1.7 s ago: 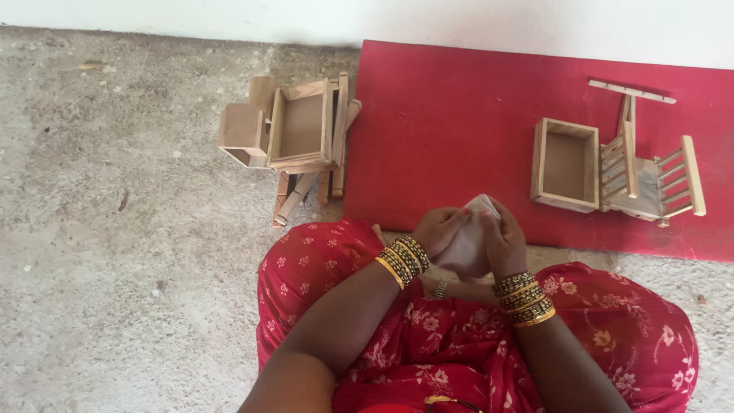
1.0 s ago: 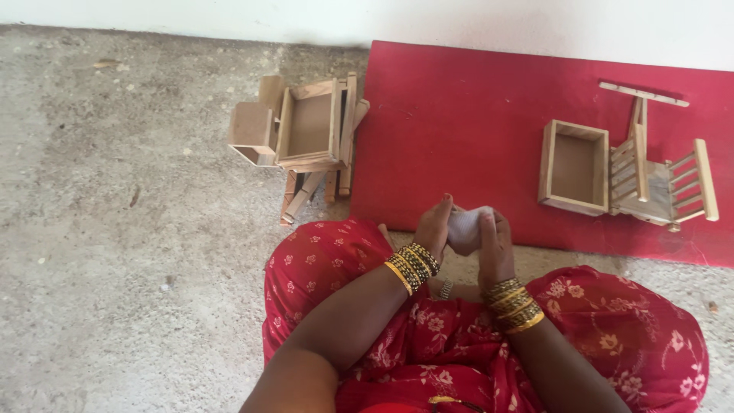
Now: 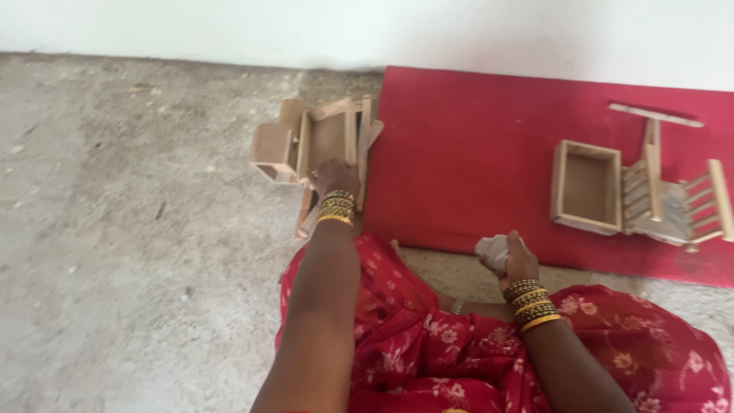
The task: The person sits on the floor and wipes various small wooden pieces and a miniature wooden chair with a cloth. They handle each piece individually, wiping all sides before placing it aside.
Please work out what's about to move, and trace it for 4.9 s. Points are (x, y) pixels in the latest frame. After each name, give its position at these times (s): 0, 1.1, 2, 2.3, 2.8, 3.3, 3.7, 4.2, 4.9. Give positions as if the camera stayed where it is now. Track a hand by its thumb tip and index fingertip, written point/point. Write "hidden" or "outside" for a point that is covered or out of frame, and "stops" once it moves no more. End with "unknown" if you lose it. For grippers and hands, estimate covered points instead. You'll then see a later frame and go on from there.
white cloth: (492, 252) (436, 234) (454, 242) (470, 244) (495, 246) (519, 248) (492, 237) (455, 230) (538, 218)
shallow wooden tray: (328, 140) (465, 220) (467, 222) (476, 238) (481, 240) (472, 246) (460, 248) (459, 249) (455, 252)
left hand: (356, 161)/(343, 170) (410, 199)/(423, 209) (420, 208)/(424, 221) (450, 230)/(450, 247) (444, 218)/(440, 251) (464, 239)/(450, 251) (444, 226)/(421, 182) (448, 224)/(436, 198) (426, 219)/(410, 199)
right hand: (514, 230)/(503, 234) (436, 234)/(443, 214) (458, 232)/(470, 217) (495, 215)/(495, 199) (475, 217)/(477, 207) (498, 252)/(504, 232) (483, 220)/(491, 210) (451, 237)/(447, 224) (539, 221)/(539, 212)

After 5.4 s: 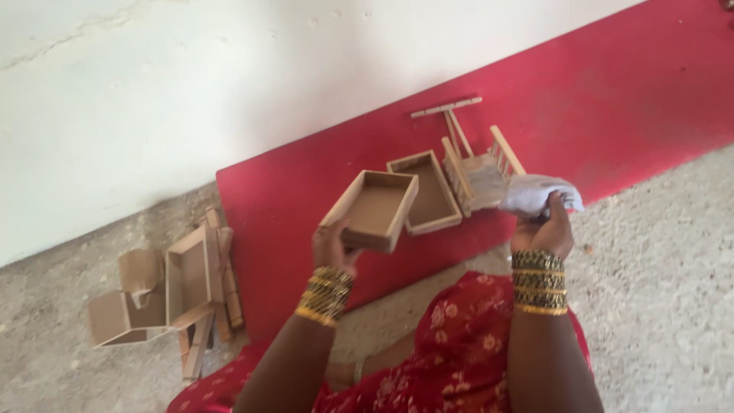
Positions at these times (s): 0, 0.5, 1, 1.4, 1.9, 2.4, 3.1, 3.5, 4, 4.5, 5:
white cloth: (539, 194) (519, 192) (523, 187) (511, 184) (511, 198) (381, 268) (357, 259) (355, 266) (346, 266) (411, 245) (407, 253)
shallow wooden tray: (373, 210) (425, 179) (427, 185) stops
shallow wooden tray: (193, 279) (193, 279) (193, 279) (194, 272) (189, 253) (326, 287) (328, 285) (345, 275) (355, 281) (355, 299) (347, 305)
left hand: (345, 221)/(331, 223) (414, 202)/(395, 205) (370, 241)/(360, 234) (256, 273)/(217, 270) (231, 248)/(236, 258) (302, 265)/(317, 269) (314, 279)/(326, 289) (330, 282)/(342, 296) (331, 284)/(350, 307) (333, 278)/(341, 300) (338, 285)/(314, 251)
right hand: (560, 197)/(554, 189) (540, 193)/(530, 184) (541, 183)/(531, 174) (525, 176)/(520, 172) (508, 193)/(516, 184) (381, 280)/(378, 266) (348, 282)/(349, 273) (359, 297)/(355, 277) (345, 295)/(340, 281) (413, 230)/(410, 241) (415, 229)/(404, 240)

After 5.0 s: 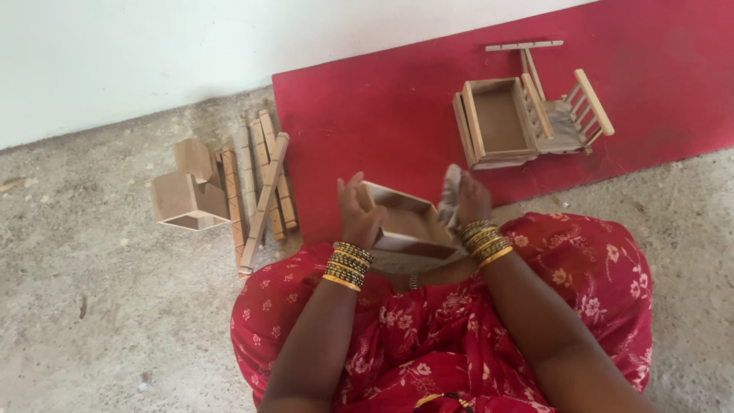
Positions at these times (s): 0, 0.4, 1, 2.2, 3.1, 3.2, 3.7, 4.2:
white cloth: (451, 193) (405, 209) (409, 208) (395, 219) (394, 233) (396, 234) (564, 161) (557, 154)
shallow wooden tray: (406, 223) (408, 229) (404, 229) (408, 227) (407, 228) (408, 231) (406, 203) (473, 111)
left hand: (379, 212)/(358, 177) (388, 199)/(377, 183) (385, 199)/(380, 185) (386, 198)/(379, 184) (384, 195)/(376, 182) (383, 197)/(376, 187) (356, 189)/(349, 187) (430, 127)/(415, 129)
right hand: (464, 169)/(449, 180) (395, 223)/(394, 222) (404, 218)/(400, 212) (393, 241)/(383, 228) (391, 242)/(386, 241) (397, 243)/(387, 240) (575, 167)/(579, 150) (560, 167)/(571, 151)

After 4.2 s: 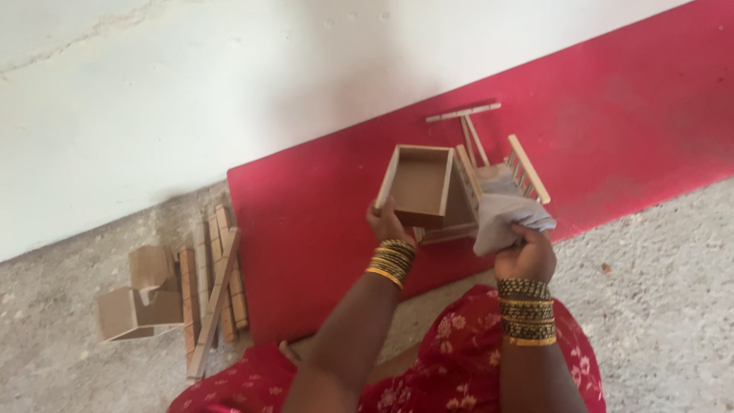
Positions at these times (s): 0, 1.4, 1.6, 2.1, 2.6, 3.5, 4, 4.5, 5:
white cloth: (507, 219) (518, 218) (510, 222) (482, 234) (321, 278) (376, 287) (401, 308) (256, 305) (363, 273)
shallow wooden tray: (417, 184) (444, 188) stops
notched wooden stick: (214, 303) (214, 303) (211, 272) (231, 312) (217, 331) (260, 322) (255, 315) (247, 330) (284, 261)
left hand: (388, 197)/(377, 197) (256, 318)/(240, 320) (247, 290)/(235, 296) (267, 290)/(263, 279) (263, 267)/(268, 258) (273, 301)/(280, 277) (229, 284)/(232, 263) (243, 283)/(251, 248) (221, 274)/(235, 253)
right hand: (520, 226)/(530, 208) (529, 224)/(529, 215) (527, 212)/(528, 205) (497, 226)/(496, 209) (347, 279)/(347, 266) (297, 320)/(297, 284) (409, 290)/(421, 270) (278, 320)/(279, 287) (369, 284)/(375, 272)

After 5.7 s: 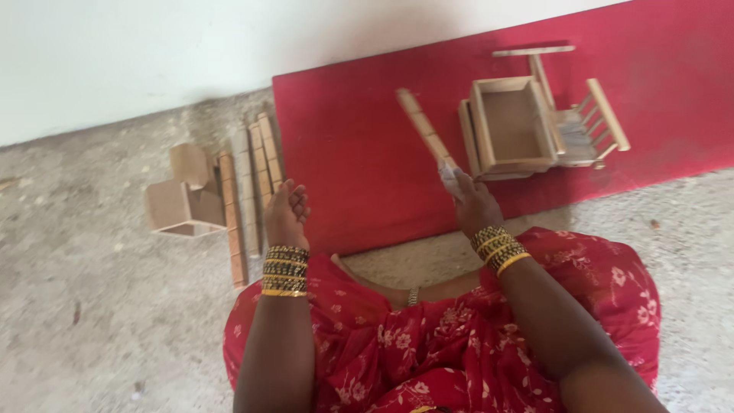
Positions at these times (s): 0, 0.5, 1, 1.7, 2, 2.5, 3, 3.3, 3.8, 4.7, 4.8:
white cloth: (451, 179) (444, 194) (442, 213) (442, 212) (450, 202) (344, 200) (416, 226) (442, 235) (374, 222) (412, 207) (413, 219)
notched wooden stick: (430, 138) (456, 158) stops
notched wooden stick: (262, 170) (262, 170) (257, 185) (200, 200) (312, 203) (335, 210) (350, 215) (355, 223) (352, 217) (459, 163) (459, 163)
left hand: (282, 183)/(292, 180) (258, 191)/(254, 201) (296, 224)/(289, 228) (192, 180)/(184, 180) (286, 161)/(283, 159) (335, 175)/(345, 158) (309, 169)/(319, 160) (306, 177)/(308, 165) (328, 193)/(337, 168) (256, 171)/(245, 176) (280, 188)/(262, 192)
right hand: (457, 194)/(459, 170) (464, 201)/(447, 190) (454, 213)/(447, 206) (451, 216)/(447, 207) (460, 208)/(439, 190) (335, 209)/(342, 170) (393, 245)/(401, 233) (442, 202)/(445, 206) (366, 221)/(366, 209) (415, 207)/(411, 199) (417, 221)/(412, 206)

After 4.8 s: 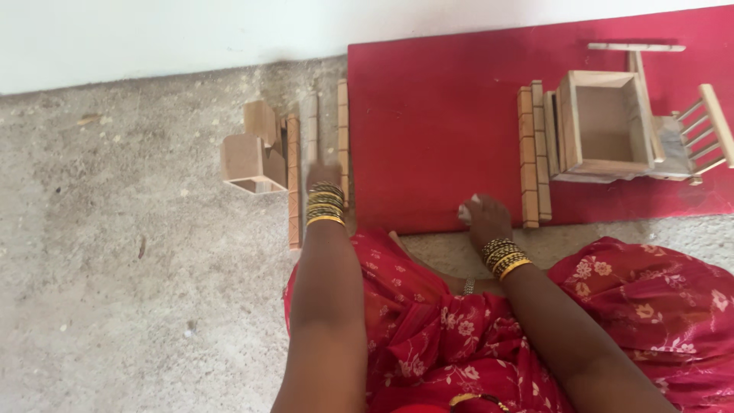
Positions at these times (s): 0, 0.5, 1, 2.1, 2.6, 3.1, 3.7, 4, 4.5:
white cloth: (467, 210) (463, 216) (483, 211) (453, 199) (514, 193) (485, 204) (461, 219) (464, 212) (459, 171)
notched wooden stick: (343, 142) (338, 122) (400, 156) (405, 169) (525, 145) (516, 156) stops
greyish notched wooden stick: (311, 138) (311, 138) (311, 138) (311, 138) (311, 138) (311, 138) (324, 111) (397, 149) (408, 172)
left hand: (334, 160)/(316, 161) (343, 146)/(329, 161) (318, 121)/(324, 126) (352, 122)/(342, 101) (306, 123)/(296, 122) (324, 178)/(312, 184) (306, 150)/(294, 156) (276, 127)/(264, 133) (389, 129)/(387, 129)
right hand: (467, 214)/(463, 197) (455, 226)/(457, 196) (479, 212)/(487, 204) (436, 200)/(448, 201) (511, 194)/(529, 181) (485, 207)/(492, 193) (468, 228)/(464, 196) (464, 218)/(463, 191) (483, 163)/(453, 141)

